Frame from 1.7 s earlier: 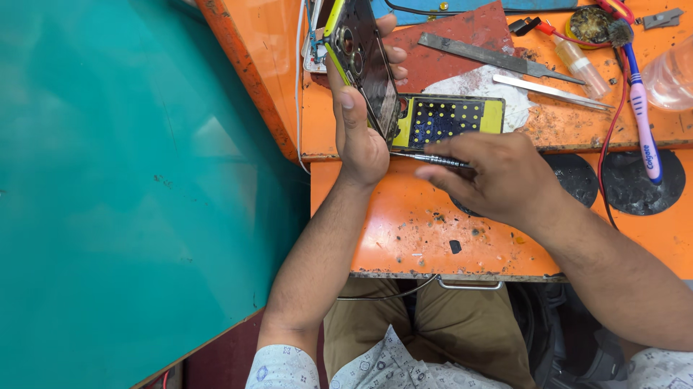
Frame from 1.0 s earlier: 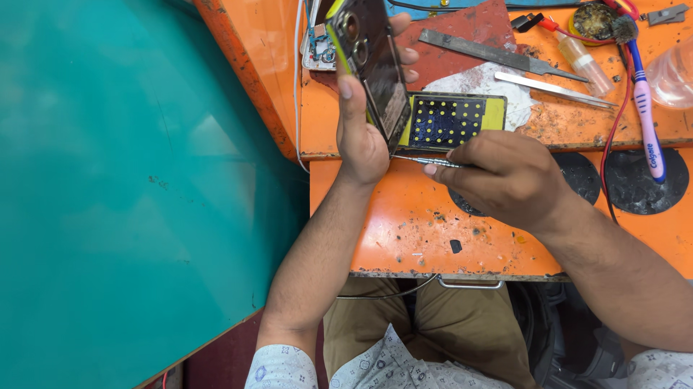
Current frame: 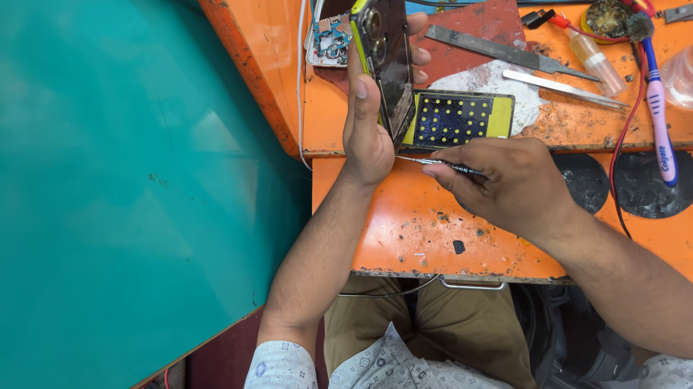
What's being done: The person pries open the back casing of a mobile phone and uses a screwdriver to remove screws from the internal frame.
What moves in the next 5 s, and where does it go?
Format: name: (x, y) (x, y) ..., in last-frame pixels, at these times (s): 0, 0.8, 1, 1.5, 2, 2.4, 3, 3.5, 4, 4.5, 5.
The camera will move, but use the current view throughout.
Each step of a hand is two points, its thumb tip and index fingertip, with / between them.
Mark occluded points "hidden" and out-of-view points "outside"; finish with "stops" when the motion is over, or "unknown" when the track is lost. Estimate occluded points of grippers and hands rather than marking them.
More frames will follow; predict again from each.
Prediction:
open smartphone with lime-green frame: (387, 61) (381, 65) (391, 65) (382, 64) (395, 61) (388, 61) (374, 62) (368, 64) (353, 62) (386, 68) (378, 71)
black and silver precision screwdriver: (450, 166) (443, 167) (447, 166) (435, 164) (450, 169) (449, 168) (445, 162) (443, 161) (455, 133) (461, 143) (480, 115)
left hand: (358, 88)/(385, 37) (350, 88)/(380, 36) (364, 94)/(382, 27) (355, 87)/(374, 25) (371, 87)/(396, 33) (363, 89)/(389, 32) (352, 87)/(367, 26) (345, 88)/(359, 25) (326, 82)/(355, 29) (368, 107)/(381, 41) (324, 80)/(399, 35)
right hand: (432, 175)/(439, 162) (430, 176)/(431, 156) (436, 167)/(440, 159) (437, 166)/(436, 155) (435, 172)/(445, 152) (435, 166)/(450, 161) (431, 172)/(430, 153) (429, 183)/(429, 149) (438, 148)/(438, 121) (426, 158)/(433, 114) (455, 122)/(465, 82)

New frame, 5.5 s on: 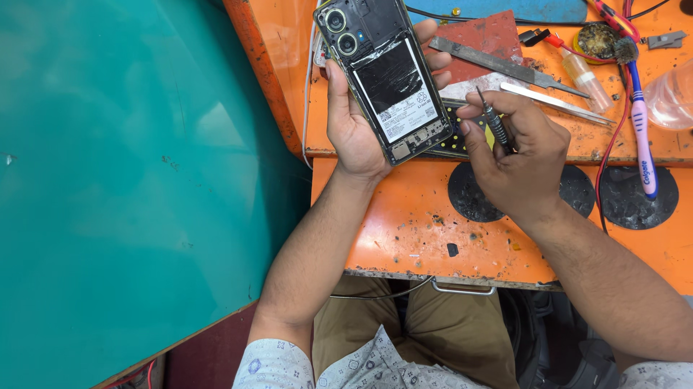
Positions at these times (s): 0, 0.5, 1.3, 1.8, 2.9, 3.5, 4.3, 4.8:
open smartphone with lime-green frame: (383, 73) (393, 77) (366, 75) (388, 66) (422, 70) (422, 78) (406, 71) (404, 70)
black and silver precision screwdriver: (495, 123) (468, 137) (466, 139) stops
left hand: (326, 64)/(403, 32) (337, 62)/(420, 40) (313, 84)/(379, 28) (374, 106)/(407, 46) (419, 131)/(433, 44) (421, 133)/(430, 50) (404, 128)/(429, 65) (403, 125)/(429, 68)
right hand: (467, 122)/(481, 97) (436, 159)/(455, 127) (453, 141)/(470, 131) (451, 140)/(466, 134) (448, 142)/(461, 133) (451, 143)/(461, 140) (448, 145)/(451, 115) (450, 145)/(453, 127)

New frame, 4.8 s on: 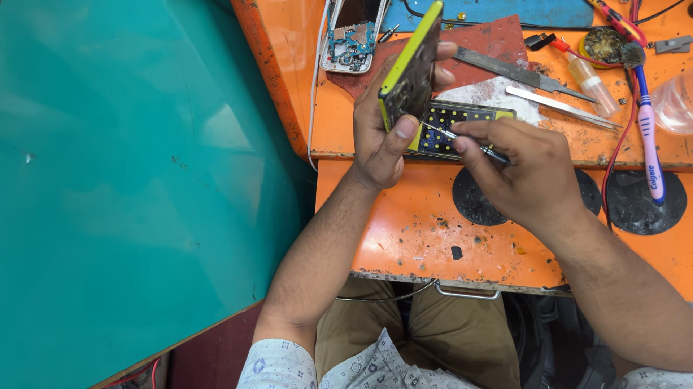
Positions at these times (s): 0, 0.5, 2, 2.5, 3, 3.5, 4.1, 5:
open smartphone with lime-green frame: (413, 71) (394, 68) (412, 73) (400, 73) (381, 70) (392, 76) (406, 79) (430, 92)
black and silver precision screwdriver: (469, 143) (474, 138) (451, 163) (471, 137) (487, 135) (490, 163) (471, 166) (465, 161)
left hand: (411, 126)/(437, 70) (394, 111)/(425, 70) (393, 85)/(443, 68) (382, 78)/(424, 52) (340, 60)/(393, 25) (354, 58)/(413, 35) (373, 70)/(426, 46) (399, 70)/(459, 56)
right hand: (457, 147)/(459, 129) (461, 150)/(467, 128) (438, 137)/(455, 121) (463, 119)/(479, 97) (470, 113)/(478, 100) (446, 146)/(459, 121) (437, 155)/(446, 133) (448, 167)/(469, 146)

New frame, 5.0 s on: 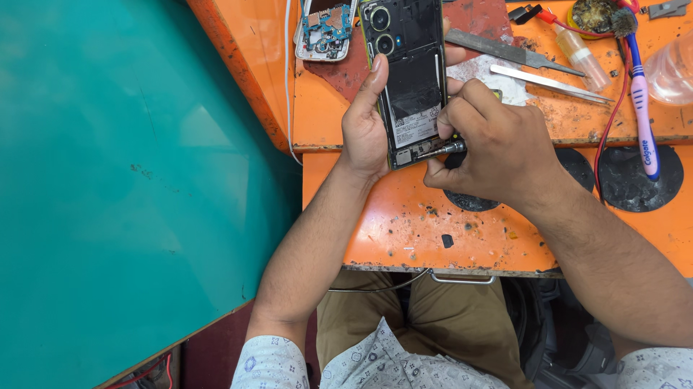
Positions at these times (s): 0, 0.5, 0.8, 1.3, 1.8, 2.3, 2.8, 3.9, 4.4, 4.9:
open smartphone with lime-green frame: (409, 78) (361, 67) (345, 66) (350, 65) (375, 63) (364, 62) (364, 60) (354, 64) (343, 66) (369, 75)
black and silver precision screwdriver: (452, 148) (446, 131) (432, 141) (423, 149) (433, 150) (426, 150) (427, 149) (428, 150) (449, 125) (430, 155)
left hand: (374, 56)/(438, 37) (325, 64)/(381, 37) (312, 78)/(357, 37) (321, 83)/(363, 37) (372, 119)/(377, 33) (355, 105)/(375, 40) (356, 100)/(378, 40) (350, 100)/(370, 42) (327, 88)/(353, 45) (332, 80)/(387, 46)
right hand: (435, 155)/(454, 132) (447, 143)/(431, 117) (430, 145)/(416, 118) (423, 160)/(424, 144) (424, 155)/(428, 149) (417, 168)/(425, 117) (422, 158)/(419, 127) (419, 157)/(414, 139) (431, 128)/(440, 101) (409, 153)/(409, 131)

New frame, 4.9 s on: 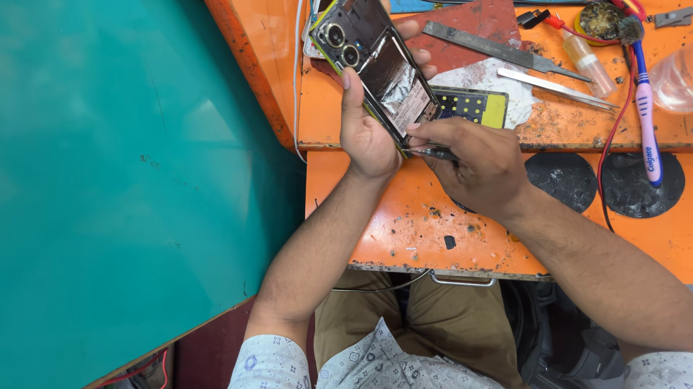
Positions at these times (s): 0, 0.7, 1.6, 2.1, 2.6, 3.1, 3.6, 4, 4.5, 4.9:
open smartphone with lime-green frame: (379, 70) (376, 66) (420, 82) (424, 82) (403, 75) (374, 69) (400, 65) (392, 63) stops
black and silver precision screwdriver: (439, 152) (471, 124) (460, 144) (462, 144) (472, 135) (449, 147) (454, 145) (444, 147) (447, 144) (452, 143)
left hand: (342, 75)/(398, 41) (323, 52)/(386, 24) (380, 62)/(449, 56) (384, 60)/(452, 48) (354, 50)/(423, 30) (329, 54)/(390, 33) (378, 88)/(407, 38) (381, 97)/(399, 35) (384, 113)/(400, 35) (382, 107)/(395, 30)
right hand: (417, 150)/(419, 127) (438, 139)/(454, 107) (443, 162)/(459, 134) (447, 168)/(466, 136) (430, 170)/(462, 125) (445, 158)/(455, 144) (444, 146)/(452, 135) (432, 157)/(442, 140) (430, 155)/(439, 137) (433, 144)/(436, 121)

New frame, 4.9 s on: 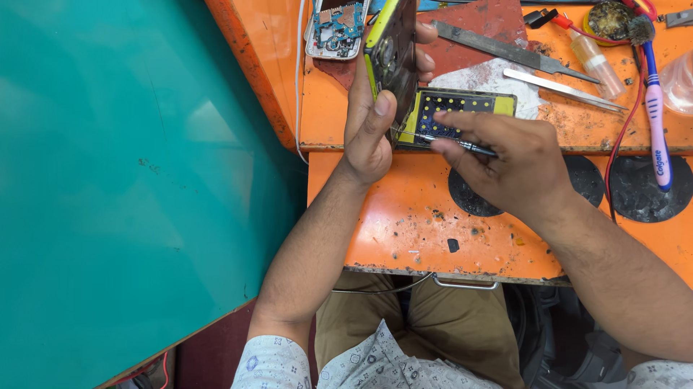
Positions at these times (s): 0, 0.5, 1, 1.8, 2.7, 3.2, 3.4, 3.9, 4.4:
open smartphone with lime-green frame: (393, 59) (385, 60) (382, 60) (369, 62) (405, 71) (391, 70) (361, 65) (363, 66) (371, 67)
black and silver precision screwdriver: (455, 143) (450, 144) (452, 146) (474, 131) (430, 180) (456, 154) (472, 137) (489, 126) (507, 133)
left hand: (384, 106)/(398, 28) (375, 98)/(400, 39) (373, 97)/(397, 40) (345, 79)/(387, 37) (378, 78)/(419, 44) (364, 72)/(411, 45) (321, 61)/(375, 30) (314, 56)/(371, 27) (321, 53)/(387, 24)
right hand: (435, 144)/(439, 121) (442, 152)/(439, 123) (441, 157)/(435, 123) (451, 130)/(466, 121) (423, 160)/(426, 148) (445, 129)/(466, 111) (468, 114)/(486, 90) (466, 123)/(482, 93) (470, 107)/(486, 98)

